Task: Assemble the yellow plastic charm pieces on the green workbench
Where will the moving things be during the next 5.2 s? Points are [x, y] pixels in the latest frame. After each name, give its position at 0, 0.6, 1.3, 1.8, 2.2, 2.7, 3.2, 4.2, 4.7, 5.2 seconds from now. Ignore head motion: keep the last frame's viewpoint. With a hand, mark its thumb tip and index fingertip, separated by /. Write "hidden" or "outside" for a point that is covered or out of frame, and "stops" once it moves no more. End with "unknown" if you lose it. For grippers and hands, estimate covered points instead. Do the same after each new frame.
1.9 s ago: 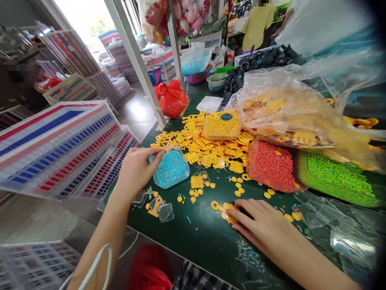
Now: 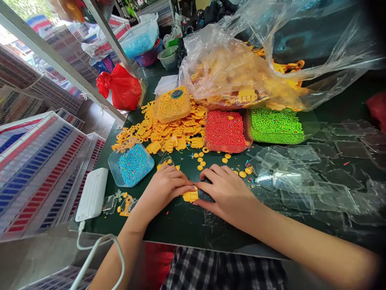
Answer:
left hand: [196, 190]/[193, 187] [193, 186]/[194, 186] [179, 174]/[176, 176] [150, 167]/[151, 170] [136, 169]/[138, 172] [154, 155]/[152, 162] [182, 102]/[179, 104] [193, 180]/[194, 182] [194, 191]/[197, 188] [194, 191]/[200, 186]
right hand: [195, 202]/[199, 190] [195, 202]/[200, 190] [193, 202]/[197, 188] [193, 201]/[190, 188] [194, 201]/[191, 190] [194, 203]/[197, 188] [193, 202]/[199, 186] [196, 198]/[202, 195] stops

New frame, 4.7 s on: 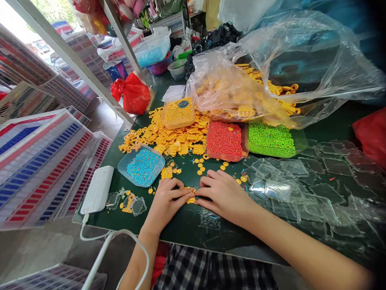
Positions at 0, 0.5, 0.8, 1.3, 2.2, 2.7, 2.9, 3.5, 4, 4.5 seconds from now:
left hand: [193, 193]/[195, 191] [193, 193]/[199, 189] [187, 188]/[194, 183] [176, 113]/[177, 115] [228, 150]/[226, 148] [237, 140]/[229, 143] [210, 171]/[206, 173] [192, 199]/[196, 198] [185, 191]/[189, 191] [193, 178]/[191, 181]
right hand: [196, 201]/[200, 199] [195, 201]/[201, 197] [195, 201]/[200, 198] [190, 207]/[201, 204] [195, 204]/[201, 204] [203, 196]/[206, 200] [199, 201]/[206, 202] [198, 205]/[203, 204] [199, 202]/[207, 205] [201, 200]/[207, 202]

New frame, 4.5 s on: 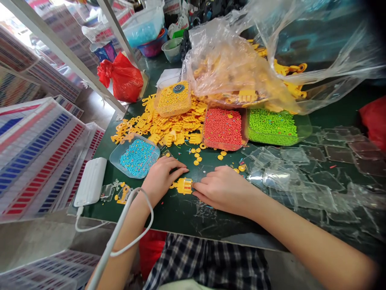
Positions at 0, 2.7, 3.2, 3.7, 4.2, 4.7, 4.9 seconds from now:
left hand: [188, 168]/[187, 171] [273, 130]/[267, 129] [286, 119]/[269, 123] [186, 184]/[183, 190] [189, 193]/[188, 190] [186, 192]/[187, 187] [184, 190]/[185, 187]

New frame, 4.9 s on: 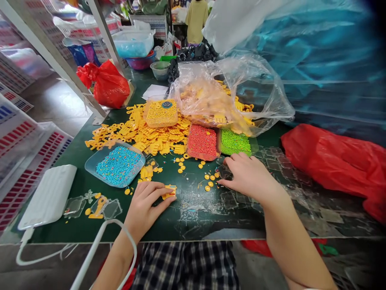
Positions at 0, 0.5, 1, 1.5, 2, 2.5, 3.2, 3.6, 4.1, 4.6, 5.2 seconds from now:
yellow charm base with ring: [169, 192] [167, 193] [165, 195] [170, 193] [172, 193] [168, 191] [168, 192] [168, 192] [167, 192] [168, 192] [258, 141]
clear plastic cover: hidden [224, 170] [189, 187] [174, 193] [175, 193] [170, 191] [170, 191] [169, 192] [169, 192] [171, 191] [261, 141]
left hand: [172, 195]/[172, 193] [172, 197]/[170, 194] [168, 197]/[169, 184] [165, 195]/[167, 189] [178, 208]/[178, 188] [169, 201]/[167, 185] [167, 202]/[170, 184] [166, 201]/[170, 184] [167, 199]/[168, 187] [168, 197]/[167, 183] [163, 190]/[167, 183]
right hand: [222, 178]/[228, 169] [225, 173]/[227, 169] [187, 188]/[188, 191] [174, 193]/[174, 183] [175, 191]/[175, 181] [172, 199]/[174, 186] [174, 199]/[174, 187] [174, 199]/[176, 190] [173, 199]/[173, 189] [164, 193]/[182, 195] [264, 140]/[259, 151]

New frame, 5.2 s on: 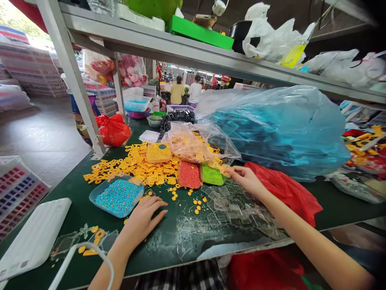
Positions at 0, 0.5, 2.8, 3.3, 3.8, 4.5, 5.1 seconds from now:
yellow charm base with ring: hidden hidden [98, 181] [112, 169] [160, 213] [163, 218] [165, 221]
bunch of yellow charm pieces: hidden hidden [174, 206] [174, 205] [174, 208] [171, 199] [171, 199]
left hand: [166, 211]/[168, 207] [159, 208]/[161, 209] [105, 171]/[99, 174] [120, 170]/[119, 165] [163, 212]/[163, 209] [163, 217]/[160, 206] [164, 217]/[164, 216]
right hand: [226, 169]/[227, 177] [198, 146]/[201, 145] [182, 205]/[176, 207] [180, 210]/[184, 212] [177, 214]/[170, 208] [173, 226]/[168, 224] [171, 226]/[168, 223]

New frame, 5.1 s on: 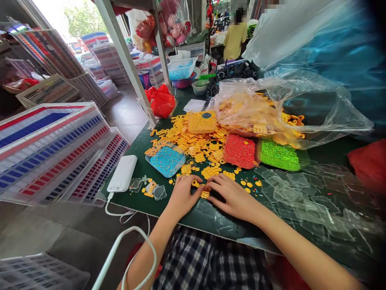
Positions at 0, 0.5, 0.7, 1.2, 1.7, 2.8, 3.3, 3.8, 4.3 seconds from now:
left hand: [202, 186]/[202, 185] [202, 183]/[202, 178] [173, 153]/[172, 154] [171, 163]/[165, 164] [172, 154]/[169, 159] [208, 182]/[207, 185] [208, 183]/[209, 187] [207, 182]/[207, 180] [178, 158]/[177, 158]
right hand: [208, 197]/[205, 193] [205, 197]/[209, 194] [205, 197]/[208, 196] [205, 198]/[207, 194] [204, 198]/[206, 189] [206, 197]/[210, 186] stops

